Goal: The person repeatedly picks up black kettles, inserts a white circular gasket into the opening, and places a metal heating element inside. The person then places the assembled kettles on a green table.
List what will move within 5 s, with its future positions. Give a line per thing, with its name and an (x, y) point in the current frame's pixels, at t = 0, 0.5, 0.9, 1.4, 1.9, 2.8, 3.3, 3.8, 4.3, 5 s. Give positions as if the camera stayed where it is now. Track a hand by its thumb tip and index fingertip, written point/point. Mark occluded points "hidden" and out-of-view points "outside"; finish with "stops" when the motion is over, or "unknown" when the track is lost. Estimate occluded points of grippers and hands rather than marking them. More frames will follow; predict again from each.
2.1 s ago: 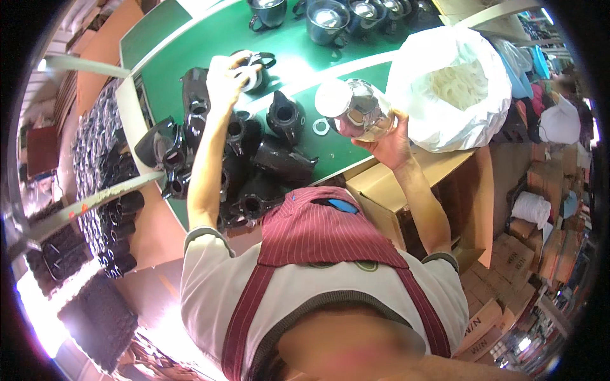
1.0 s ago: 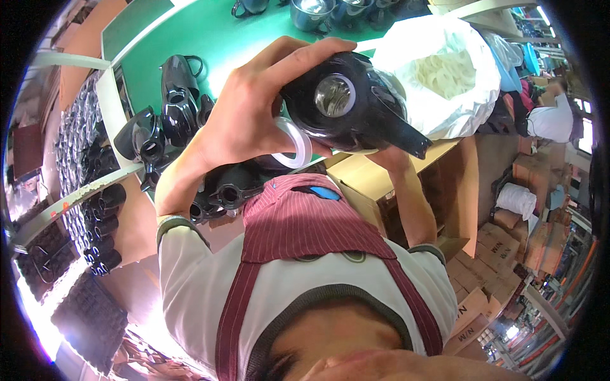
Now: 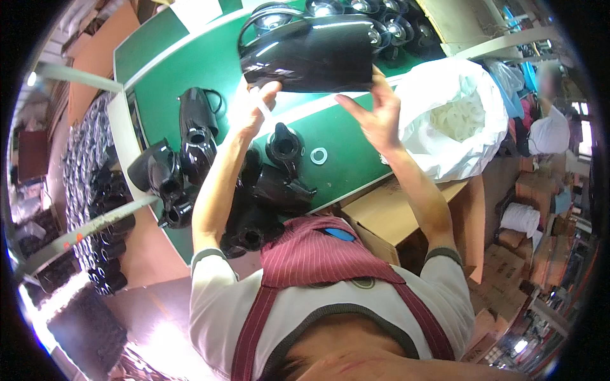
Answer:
black kettle shell: (307, 55) (286, 57) (296, 49) stops
black kettle shell: (284, 148) (284, 148) (284, 148) (284, 148) (284, 148) (286, 148) (287, 149) (279, 150) (367, 192) (376, 181)
silvery glass liner: (322, 79) (285, 53) (299, 43) stops
silvery glass liner: hidden hidden hidden (393, 223) (393, 222) (392, 183) (369, 174) (384, 172) (355, 175) (369, 159)
white ring gasket: (262, 107) (239, 151) (280, 159) (346, 169) (391, 190) (360, 161) (342, 159) (363, 151) (355, 174) hidden
left hand: (275, 88)/(268, 76) (243, 136)/(243, 125) (280, 155)/(285, 145) (336, 176)/(345, 165) (384, 190)/(392, 180) (365, 159)/(371, 132) (307, 156)/(274, 125) (245, 196)/(224, 135) (360, 250)/(376, 173) (359, 251)/(395, 165)
right hand: (343, 99)/(357, 72) (288, 72)/(287, 64) (303, 89)/(305, 75) (393, 228)/(397, 223) (384, 224)/(403, 216) (418, 201)/(409, 179) (410, 179)/(384, 164) (420, 181)/(393, 163) (393, 204)/(383, 175) (405, 192)/(393, 167)

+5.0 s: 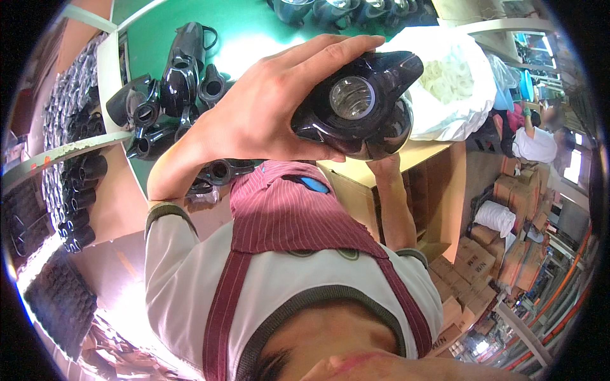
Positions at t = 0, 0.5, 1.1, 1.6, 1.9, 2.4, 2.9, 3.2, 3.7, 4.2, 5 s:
black kettle shell: (357, 105) (325, 33) outside outside stops
black kettle shell: (189, 44) (189, 44) (189, 44) (189, 44) (189, 44) (189, 44) (189, 44) (189, 44) (189, 44) (189, 44) outside
silvery glass liner: (352, 97) (291, 23) outside outside stops
silvery glass liner: hidden hidden hidden hidden hidden (347, 197) (372, 203) (412, 181) (384, 132) (313, 81) (326, 62)
white ring gasket: (300, 101) (300, 101) (300, 101) (300, 101) (299, 102) (321, 109) (350, 136) (399, 162) (352, 107) (332, 76) (307, 42)
left hand: (335, 151)/(378, 41) (286, 60)/(264, 25) (208, 85)/(208, 73) (258, 77)/(259, 67) (293, 115)/(295, 104) (316, 108)/(313, 107) (355, 131)/(360, 124) (406, 155)/(414, 146) (360, 105)/(365, 91) (282, 59)/(280, 28) (201, 6)/outside
right hand: (386, 134)/(376, 109) (389, 78)/(389, 60) outside outside (430, 141)/(433, 142) (347, 202)/(347, 192) (366, 211)/(382, 194) (418, 201)/(432, 179) (409, 152)/(401, 130) (347, 75)/(311, 68) (363, 63)/(326, 62)

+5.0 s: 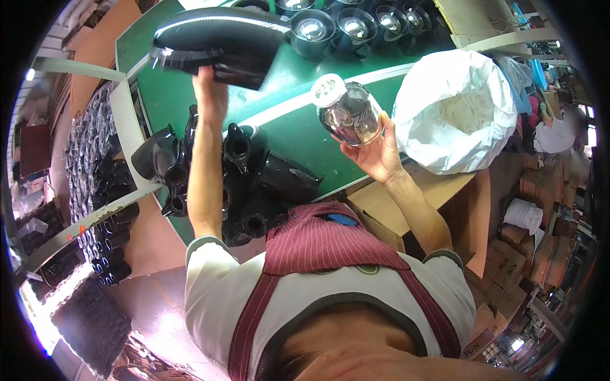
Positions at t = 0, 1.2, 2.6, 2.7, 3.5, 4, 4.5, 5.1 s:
black kettle shell: (221, 48) (383, 148) (278, 48) stops
silvery glass liner: (350, 112) (377, 131) (277, 44) stops
silvery glass liner: hidden hidden hidden hidden (408, 173) (464, 218) (413, 199) (373, 157)
white ring gasket: hidden hidden hidden hidden hidden (415, 165) (392, 182) (343, 142)
left hand: (210, 64)/(216, 52) (371, 216)/(371, 119) (344, 142)/(349, 129) (385, 121)/(392, 113) (445, 95)/(449, 87) (411, 160)/(415, 149) (392, 212)/(400, 195) (294, 186)/(312, 156)
right hand: (387, 111)/(350, 111) (409, 175)/(397, 144) (364, 119)/(369, 107) (434, 162)/(443, 158) (405, 173)/(415, 172) (465, 227)/(473, 215) (439, 213)/(424, 184) (413, 157)/(384, 145)

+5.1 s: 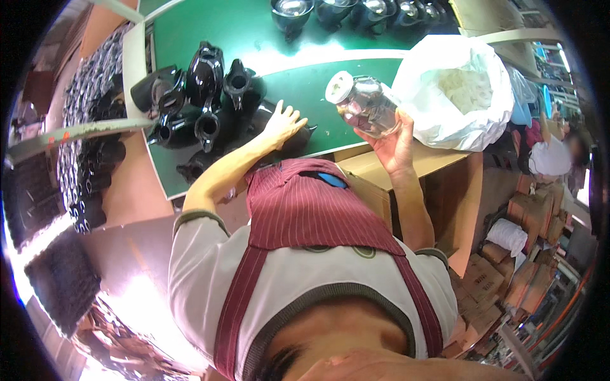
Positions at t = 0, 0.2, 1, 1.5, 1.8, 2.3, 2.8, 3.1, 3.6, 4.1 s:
black kettle shell: (281, 130) (272, 72) (332, 91) outside outside outside stops
silvery glass liner: (367, 106) (380, 103) (328, 85) (260, 4) outside outside stops
white ring gasket: (339, 88) (358, 83) hidden hidden hidden hidden hidden hidden hidden hidden
bunch of white ring gaskets: hidden hidden hidden hidden hidden hidden hidden hidden (432, 51) (437, 81)
left hand: (283, 139)/(306, 111) (281, 102)/(258, 65) (343, 147)/(316, 66) (216, 19)/(237, 10) (268, 90)/(273, 80) (313, 57)/(318, 45) (427, 87)/(426, 85) (425, 87)/(425, 85) (440, 64)/(440, 56) (440, 80)/(435, 76)
right hand: (407, 110)/(380, 100) (416, 110)/(388, 98) (384, 126)/(374, 100) (258, 16)/outside outside (302, 28)/(302, 15) (411, 185)/(423, 182) (395, 162)/(406, 168) (381, 152)/(388, 146) (369, 157)/(381, 149)

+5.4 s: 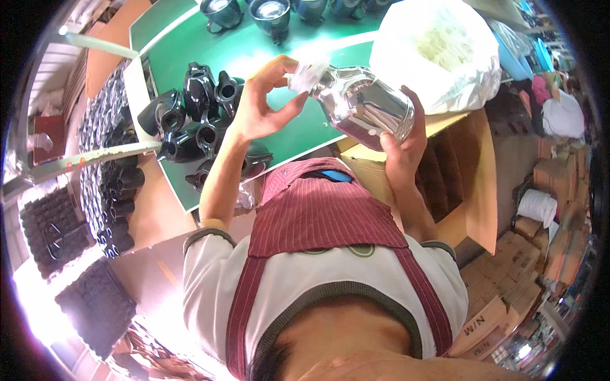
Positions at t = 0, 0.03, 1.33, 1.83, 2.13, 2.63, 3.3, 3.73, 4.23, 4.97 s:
black kettle shell: (229, 93) (229, 93) (227, 88) (275, 75) (285, 72) (279, 67) (291, 67) (273, 40) (278, 25) (273, 24)
silvery glass liner: (362, 105) (356, 102) (320, 70) (342, 70) hidden hidden hidden hidden hidden hidden
bunch of white ring gaskets: (299, 77) (296, 77) (201, 88) (245, 49) (262, 36) (246, 25) (276, 27) (244, 3) outside (239, 57)
left hand: (303, 94)/(304, 73) (299, 94)/(300, 73) (239, 100)/(203, 84) (286, 120)/(244, 50) (286, 116)/(255, 35) (287, 114)/(243, 22) (293, 106)/(257, 28) (287, 84)/(238, 6) (283, 64)/outside (237, 51)/(239, 47)
right hand: (382, 130)/(406, 89) (377, 130)/(403, 86) (368, 62)/(334, 65) (366, 77)/(336, 73) unknown

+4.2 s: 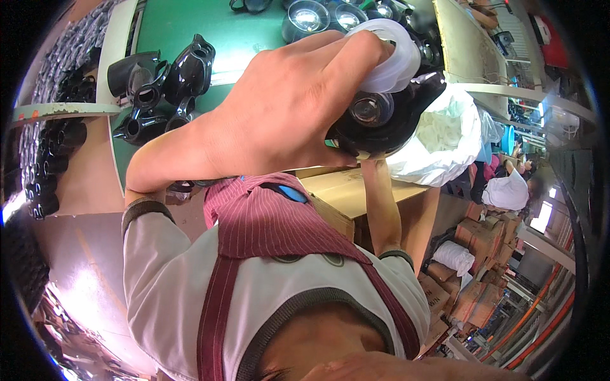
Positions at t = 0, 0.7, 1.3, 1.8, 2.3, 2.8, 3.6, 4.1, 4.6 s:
black kettle shell: (381, 114) (311, 44) (263, 18) (264, 23) stops
silvery glass liner: hidden hidden hidden hidden (383, 179) (397, 191) (326, 145) (282, 118) (283, 126)
bunch of white ring gaskets: (386, 55) (253, 56) (261, 151) (283, 143) (284, 146) (319, 158) (273, 130) (225, 88) (262, 85)
white ring gasket: hidden hidden hidden hidden (284, 154) (324, 163) (303, 119) (260, 84) (273, 97)
left hand: (347, 138)/(377, 55) (257, 51)/(257, 44) (264, 158)/(262, 157) (282, 156)/(279, 149) (286, 154)/(282, 147) (321, 164)/(317, 154) (293, 149)/(302, 125) (220, 104)/(241, 86) (250, 83)/(270, 74)

